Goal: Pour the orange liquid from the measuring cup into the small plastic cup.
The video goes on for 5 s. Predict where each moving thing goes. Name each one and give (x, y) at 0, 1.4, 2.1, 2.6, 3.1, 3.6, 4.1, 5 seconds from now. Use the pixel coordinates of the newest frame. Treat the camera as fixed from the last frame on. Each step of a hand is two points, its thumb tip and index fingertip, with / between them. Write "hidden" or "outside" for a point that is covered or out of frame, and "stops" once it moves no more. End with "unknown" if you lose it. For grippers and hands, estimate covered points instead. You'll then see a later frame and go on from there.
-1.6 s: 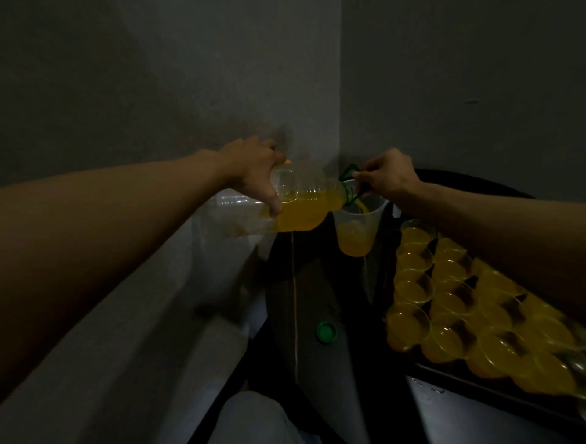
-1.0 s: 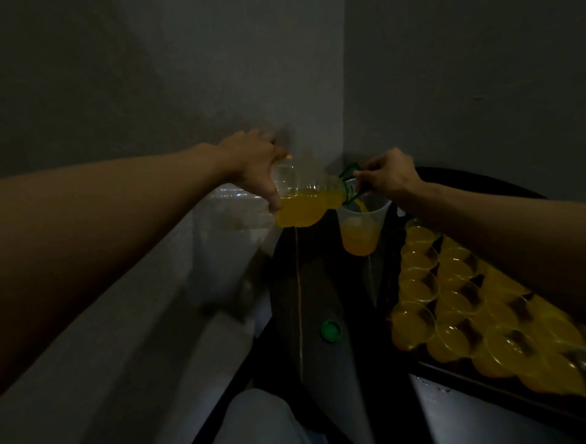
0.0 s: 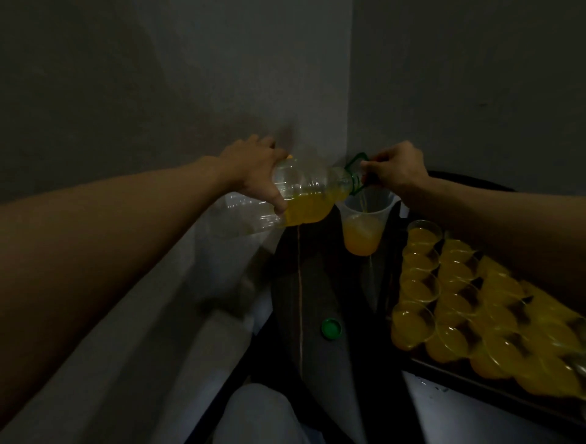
large clear plastic bottle with green handle: (282, 197) (315, 233) (310, 233) (301, 242) stops
clear plastic measuring cup: (363, 222) (363, 222) (363, 222) (363, 222) (363, 205) (369, 190) (483, 142) outside
left hand: (286, 213)/(288, 154) (333, 266)/(284, 222) (323, 255)/(265, 239) (399, 274)/(362, 242) (396, 231)/(337, 202) (390, 211)/(339, 184) (516, 170)/(427, 126) outside
right hand: (365, 162)/(366, 168) (314, 170)/(318, 169) (349, 162)/(351, 169) (399, 175)/(394, 180) (396, 177)/(389, 191) (397, 166)/(392, 185) (551, 84)/(523, 131) outside

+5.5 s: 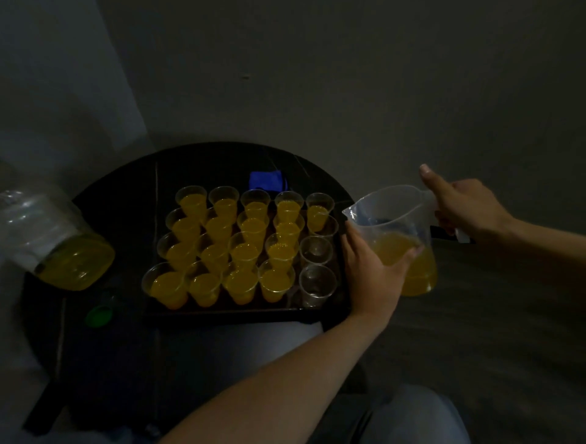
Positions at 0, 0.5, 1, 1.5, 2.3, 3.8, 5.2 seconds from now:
clear plastic measuring cup: (396, 240) (392, 242) (386, 238) (383, 237) (385, 238) (385, 235) (380, 230)
left hand: (422, 249)/(345, 213) (416, 247)/(338, 219) (411, 237)/(338, 215) (409, 235)/(337, 218) (404, 234)/(335, 220) (402, 226)/(337, 213) (402, 226)/(331, 207)
right hand: (423, 165)/(437, 213) (405, 166)/(424, 216) (393, 168)/(411, 205) (381, 165)/(398, 197) (371, 163)/(398, 193) (370, 155)/(395, 189) (372, 151)/(397, 186)

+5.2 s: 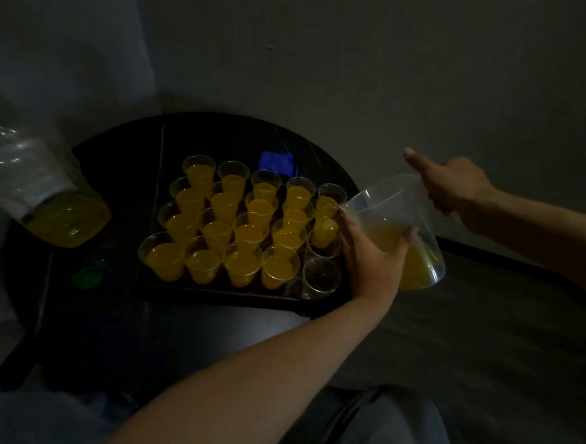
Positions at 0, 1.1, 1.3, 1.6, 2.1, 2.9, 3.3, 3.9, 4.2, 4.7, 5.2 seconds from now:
clear plastic measuring cup: (397, 232) (400, 264) (400, 264) (402, 264) (402, 266) (403, 264) (406, 261) (411, 259) (413, 259) (405, 262) (403, 271)
left hand: (423, 230)/(349, 200) (427, 263)/(342, 233) (425, 262)/(344, 233) (427, 262)/(346, 234) (426, 263)/(349, 238) (428, 260)/(349, 234) (427, 258)/(350, 233) (434, 253)/(352, 226) (435, 252)/(355, 226) (432, 259)/(351, 230) (436, 277)/(343, 240)
right hand: (405, 147)/(423, 188) (400, 172)/(424, 215) (398, 171)/(423, 213) (397, 169)/(415, 208) (393, 171)/(414, 212) (394, 168)/(421, 208) (395, 164)/(422, 207) (395, 161)/(425, 204) (394, 160)/(430, 203) (396, 168)/(421, 210) (410, 181)/(432, 227)

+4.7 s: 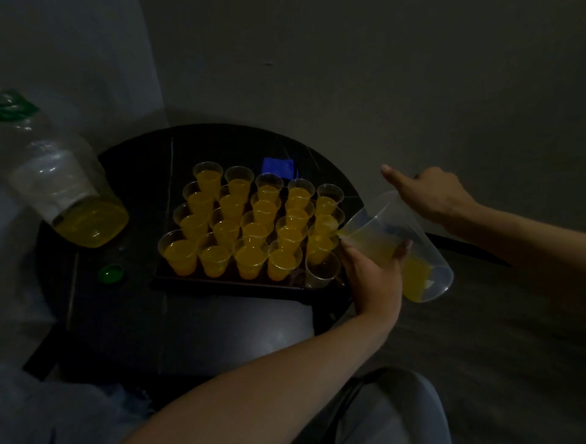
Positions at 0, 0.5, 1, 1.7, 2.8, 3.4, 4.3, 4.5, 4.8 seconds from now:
clear plastic measuring cup: (396, 247) (394, 255) (395, 276) (399, 281) (400, 276) (400, 275) (405, 272) (407, 271) (395, 273)
left hand: (418, 242)/(347, 222) (421, 257)/(340, 231) (415, 279)/(338, 251) (424, 279)/(344, 254) (422, 271)/(344, 253) (419, 269)/(348, 253) stops
right hand: (383, 165)/(408, 201) (395, 175)/(417, 215) (386, 189)/(421, 233) (376, 193)/(410, 230) (369, 185)/(406, 221) (367, 183)/(404, 221) (363, 181)/(403, 219) (363, 180)/(405, 218) (371, 180)/(405, 220)

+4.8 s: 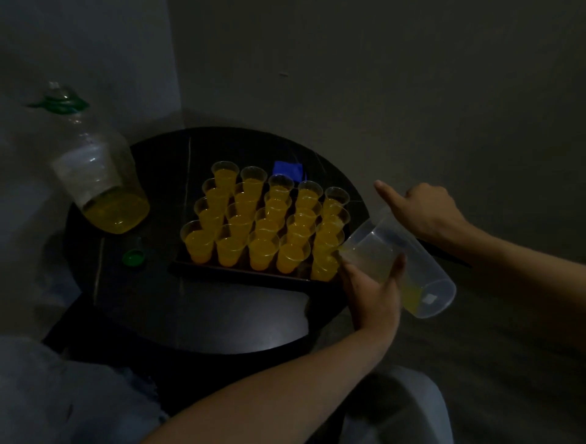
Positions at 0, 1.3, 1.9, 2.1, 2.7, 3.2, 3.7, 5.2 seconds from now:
clear plastic measuring cup: (396, 264) (287, 109) (174, 86) (162, 93) (148, 130) (148, 134) (148, 135) (146, 145)
left hand: (416, 256)/(354, 243) (308, 148)/(243, 89) (178, 92)/(141, 71) (165, 98)/(132, 85) (167, 143)/(121, 135) (162, 138)/(121, 141) (164, 135)/(131, 151) (145, 263)/(141, 239)
right hand: (378, 180)/(406, 217) (341, 94)/(325, 117) (228, 79)/(219, 94) (212, 86)/(206, 102) (182, 116)/(181, 128) (179, 116)/(181, 133) (179, 113)/(184, 126) (151, 179)/(141, 171)

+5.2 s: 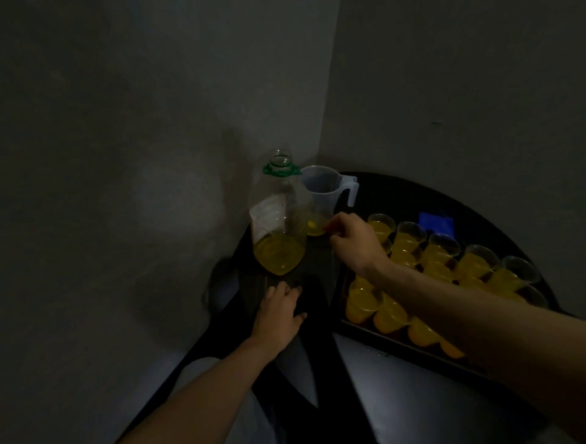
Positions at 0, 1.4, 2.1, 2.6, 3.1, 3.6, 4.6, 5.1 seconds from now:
large clear plastic bottle with green handle: (278, 220) (280, 216) (289, 214) stops
green bottle cap: hidden (281, 124) (257, 139) (253, 142) (251, 145) (251, 146) stops
left hand: (304, 311)/(301, 284) (284, 184)/(248, 169) (294, 201)/(266, 173) (291, 203)/(266, 178) (297, 203)/(269, 184) (301, 198)/(267, 177) stops
right hand: (335, 235)/(326, 226) (283, 142)/(289, 131) (282, 155)/(272, 142) (278, 159)/(270, 147) (282, 159)/(272, 150) (275, 167)/(273, 152) (285, 162)/(267, 153) (270, 161)/(283, 154)

